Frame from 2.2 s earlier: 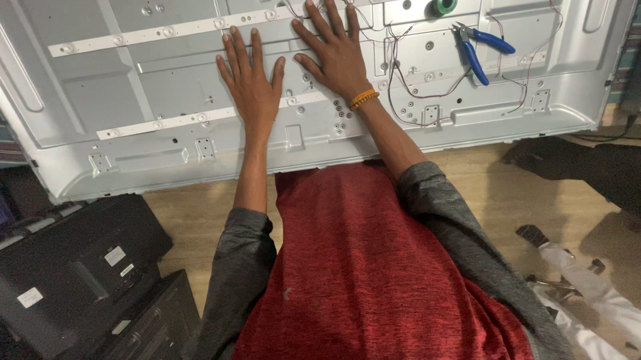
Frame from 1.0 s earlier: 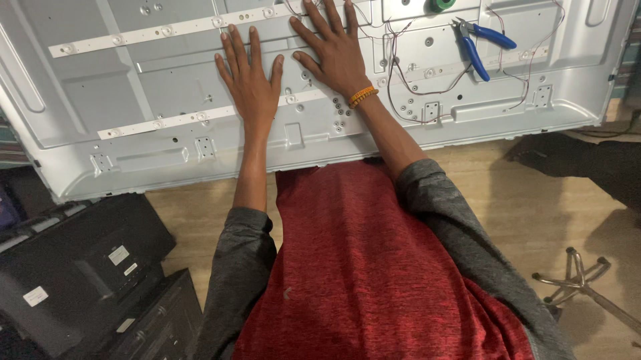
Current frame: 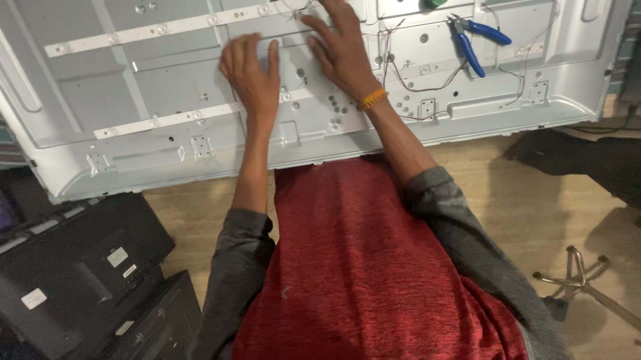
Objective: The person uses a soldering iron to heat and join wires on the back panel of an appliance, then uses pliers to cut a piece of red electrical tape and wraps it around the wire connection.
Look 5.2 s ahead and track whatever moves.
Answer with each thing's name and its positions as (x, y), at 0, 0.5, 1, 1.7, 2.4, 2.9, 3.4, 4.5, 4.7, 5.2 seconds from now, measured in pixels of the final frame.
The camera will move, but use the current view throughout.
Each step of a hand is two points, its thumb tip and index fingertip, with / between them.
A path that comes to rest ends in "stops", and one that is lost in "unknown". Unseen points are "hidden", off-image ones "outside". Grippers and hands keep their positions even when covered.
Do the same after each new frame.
grey soldering iron: hidden hidden hidden hidden hidden (637, 25) outside (563, 43) (568, 49) (592, 47)
black soldering iron stand: hidden hidden hidden outside outside (618, 25) outside outside stops
left hand: (280, 45)/(265, 33) (390, 32)/(392, 15) (403, 33)/(400, 25) (421, 25)/(421, 21) (406, 27)/(406, 23) (397, 22)/(396, 18) (395, 17)/(394, 14) stops
right hand: (312, 40)/(308, 18) (404, 15)/outside (433, 18)/(444, 4) outside unknown

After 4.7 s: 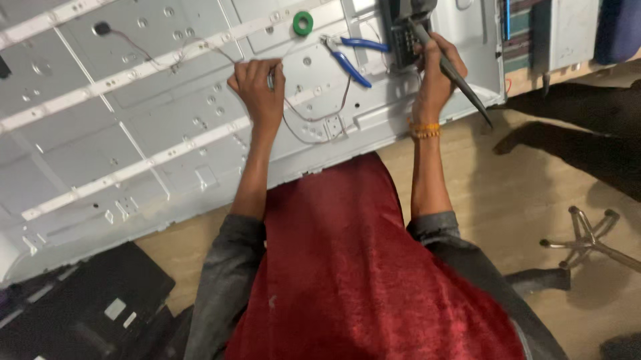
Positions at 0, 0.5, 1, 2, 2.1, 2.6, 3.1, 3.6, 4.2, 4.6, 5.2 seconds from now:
grey soldering iron: (446, 62) (465, 57) (371, 73) (320, 88) (317, 86) (317, 87) (318, 88) (318, 84) (323, 77) (334, 73) (332, 75)
left hand: (282, 62)/(280, 60) (280, 59)/(278, 57) (276, 60)/(274, 57) (278, 63)/(274, 61) (279, 63)/(275, 61) (279, 62)/(275, 61) (280, 61)/(277, 60) (280, 60)/(277, 59) (280, 58)/(276, 56) (260, 56)/(261, 46) (263, 55)/(242, 51)
right hand: (434, 43)/(432, 33) (482, 57)/(470, 60) (367, 77)/(366, 59) (315, 89)/(316, 76) (314, 90)/(315, 77) (313, 91)/(314, 76) (314, 89)/(314, 76) (314, 89)/(315, 75) (320, 81)/(322, 66) (332, 79)/(335, 65) (329, 79)/(331, 65)

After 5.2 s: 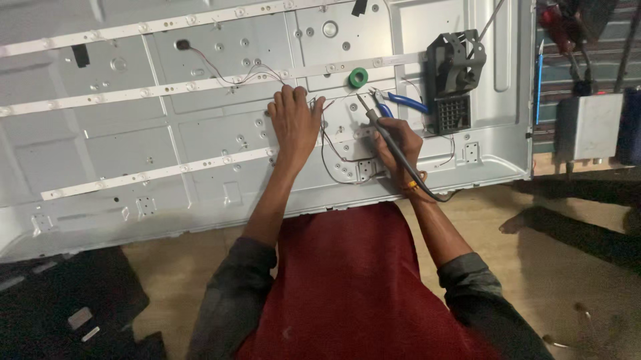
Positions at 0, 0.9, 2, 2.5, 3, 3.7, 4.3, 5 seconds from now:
grey soldering iron: (381, 128) (360, 98) (387, 119) (391, 119) (356, 68) (363, 126) (358, 129) (354, 130)
green solder spool: (358, 78) (358, 78) (358, 78) (358, 78) (341, 78) stops
left hand: (321, 101)/(305, 94) (329, 108)/(329, 98) (330, 107)/(332, 99) (332, 106)/(332, 101) (324, 109)/(324, 105) (318, 104)/(317, 101) stops
right hand: (376, 131)/(381, 119) (351, 109)/(352, 93) (379, 125)/(377, 114) (379, 125)/(379, 115) (351, 89)/(344, 74) (362, 130)/(363, 115) (361, 134)/(358, 119) (355, 134)/(352, 119)

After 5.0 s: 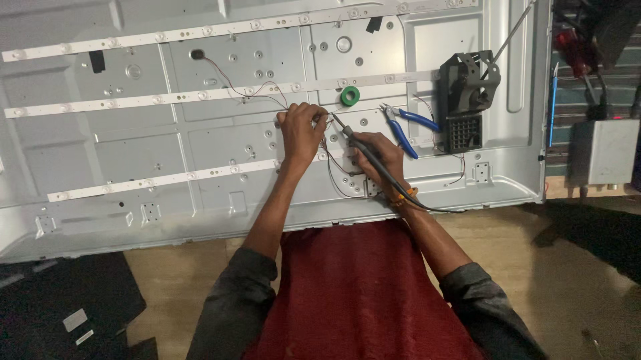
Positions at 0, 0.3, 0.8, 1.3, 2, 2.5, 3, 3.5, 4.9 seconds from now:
grey soldering iron: (359, 144) (360, 145) (359, 144) (359, 143) (360, 142) (359, 142) (358, 143) (361, 142) (551, 118)
right hand: (359, 148)/(357, 133) (359, 148)/(358, 133) (359, 149)/(357, 133) (359, 149)/(357, 133) (359, 148)/(358, 132) (359, 148)/(358, 131) (359, 147)/(358, 132) (361, 147)/(359, 131) (531, 107)/(531, 107)

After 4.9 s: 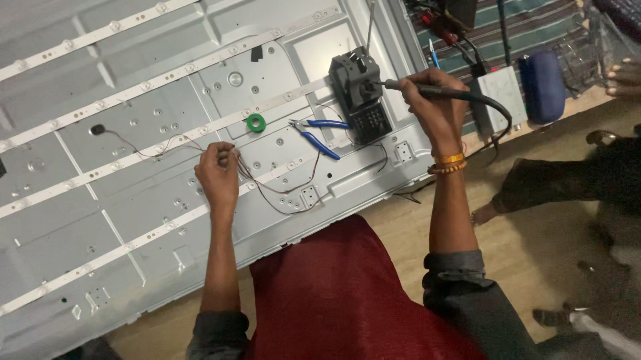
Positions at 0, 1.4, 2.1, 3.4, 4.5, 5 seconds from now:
grey soldering iron: (421, 89) (379, 86) stops
blue-handled cutting pliers: (317, 132) (265, 153) (254, 162) (269, 156) (279, 154) (273, 156)
thin red and black wires: (258, 185) (256, 183) (257, 186) (246, 189) (253, 187) (262, 180)
left hand: (236, 149)/(233, 148) (230, 151)/(230, 143) (229, 152)/(234, 144) (210, 153)/(204, 154) (233, 174)/(226, 165) (239, 143)/(237, 138)
right hand: (409, 82)/(412, 82) (269, 160)/(265, 145) (250, 169)/(249, 153) (262, 162)/(267, 146) (272, 159)/(275, 143) (266, 163)/(270, 145)

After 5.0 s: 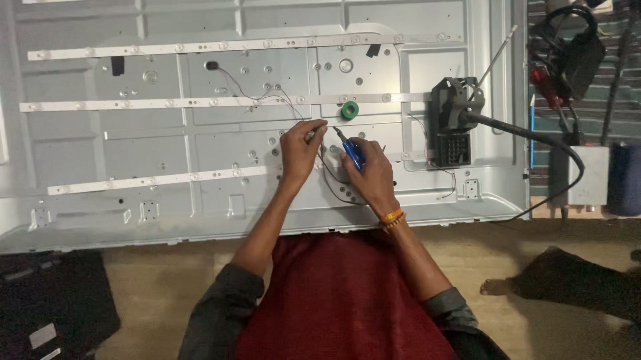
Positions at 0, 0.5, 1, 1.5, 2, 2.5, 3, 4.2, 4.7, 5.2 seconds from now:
blue-handled cutting pliers: (351, 150) (345, 143) (345, 144) (345, 144) (343, 148) (364, 146) (374, 131) (390, 162) stops
wooden drawer with grey front: hidden hidden hidden hidden hidden hidden hidden (376, 240) (390, 244) (390, 262)
left hand: (323, 127)/(323, 121) (324, 124)/(328, 117) (325, 125)/(330, 119) (326, 126)/(330, 120) (329, 122)/(330, 124) (284, 131)/(292, 144) (311, 133)/(303, 135) unknown
right hand: (343, 154)/(352, 140) (336, 147)/(344, 132) (336, 148)/(343, 133) (336, 147)/(342, 135) (335, 148)/(342, 135) (354, 150)/(363, 135) (366, 140)/(383, 119) (358, 233)/(368, 218) (363, 259)/(367, 253) (376, 316)/(377, 306)

